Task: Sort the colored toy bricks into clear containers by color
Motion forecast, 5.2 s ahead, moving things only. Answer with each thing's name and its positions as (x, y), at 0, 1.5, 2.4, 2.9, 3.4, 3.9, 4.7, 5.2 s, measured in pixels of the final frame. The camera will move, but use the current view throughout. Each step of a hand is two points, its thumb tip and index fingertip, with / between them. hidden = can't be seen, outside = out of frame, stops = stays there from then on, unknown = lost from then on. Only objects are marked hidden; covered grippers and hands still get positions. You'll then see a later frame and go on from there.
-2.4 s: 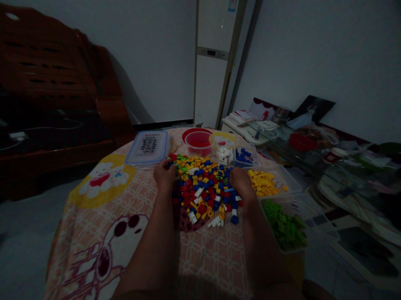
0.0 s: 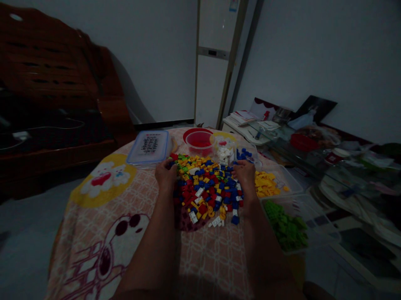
blue toy brick: hidden (206, 172) (216, 167) (240, 163) hidden hidden hidden hidden
blue toy brick: hidden hidden hidden hidden hidden (211, 182) (236, 162) hidden
right hand: (234, 166)/(234, 162) (207, 174)/(205, 178) (215, 171)/(216, 168) (242, 160)/(247, 156) (228, 166)/(227, 164) (214, 189)/(210, 188) (236, 162)/(237, 161) (231, 161)/(230, 160)

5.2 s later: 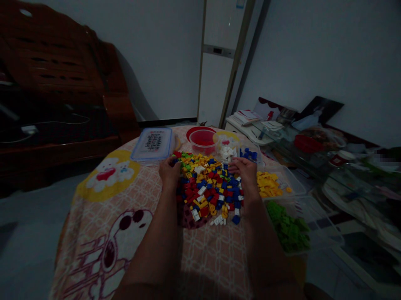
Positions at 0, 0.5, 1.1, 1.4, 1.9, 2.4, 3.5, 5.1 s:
blue toy brick: hidden hidden hidden hidden (209, 189) (211, 183) (235, 172) (247, 157)
right hand: (234, 161)/(233, 159) (210, 187)/(210, 187) (208, 192)/(208, 194) (209, 193)/(208, 195) (211, 196)/(210, 194) (212, 188)/(213, 186) (235, 178)/(234, 177) (247, 163)/(246, 157)

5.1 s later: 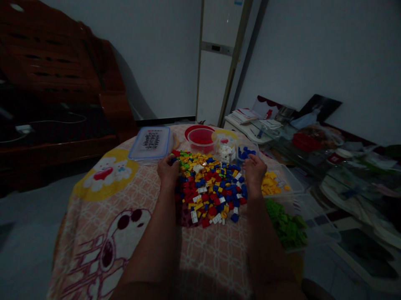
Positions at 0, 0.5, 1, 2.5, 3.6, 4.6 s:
right hand: (245, 161)/(244, 156) (230, 176)/(228, 174) (232, 168)/(230, 169) (230, 181)/(228, 182) (238, 161)/(237, 161) (238, 205)/(240, 186)

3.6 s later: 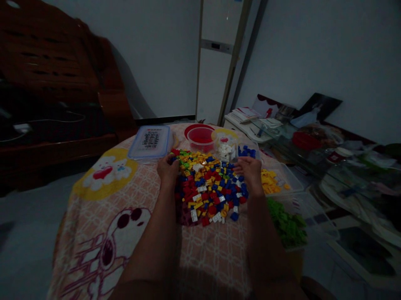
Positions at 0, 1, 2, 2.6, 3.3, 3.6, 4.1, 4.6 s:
blue toy brick: hidden hidden hidden hidden (226, 172) (229, 169) (243, 154) hidden
right hand: (238, 160)/(237, 160) (238, 203)/(240, 185) (240, 196)/(237, 184) (235, 165)/(230, 160) (226, 174)/(228, 174) (229, 171)/(228, 172) (246, 158)/(248, 153) (239, 160)/(237, 155)

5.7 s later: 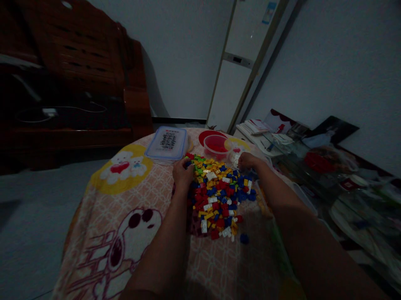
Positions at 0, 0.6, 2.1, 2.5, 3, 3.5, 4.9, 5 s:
right hand: (235, 162)/(238, 160) (260, 167)/(257, 165) (264, 170)/(268, 167) (250, 174)/(247, 173) (246, 186)/(242, 185) (244, 184)/(241, 183) (234, 187)/(234, 189) (233, 186)/(233, 188)

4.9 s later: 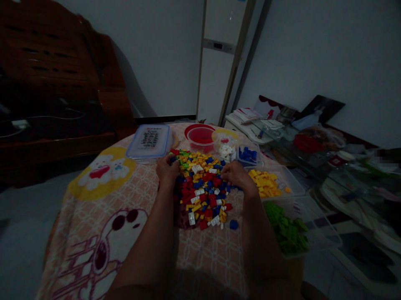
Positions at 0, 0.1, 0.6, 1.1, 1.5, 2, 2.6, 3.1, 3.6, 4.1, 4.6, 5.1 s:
blue toy brick: hidden hidden hidden hidden hidden hidden hidden hidden (210, 181) (237, 155) hidden hidden
right hand: (222, 177)/(221, 179) (221, 176)/(221, 178) (227, 170)/(224, 172) (219, 178)/(223, 181) (229, 166)/(229, 166) (245, 157)/(245, 154) (207, 187)/(212, 186) (217, 179)/(216, 184) (211, 187)/(211, 187) (235, 157)/(232, 158) (239, 166)/(236, 169) (238, 178)/(237, 179)

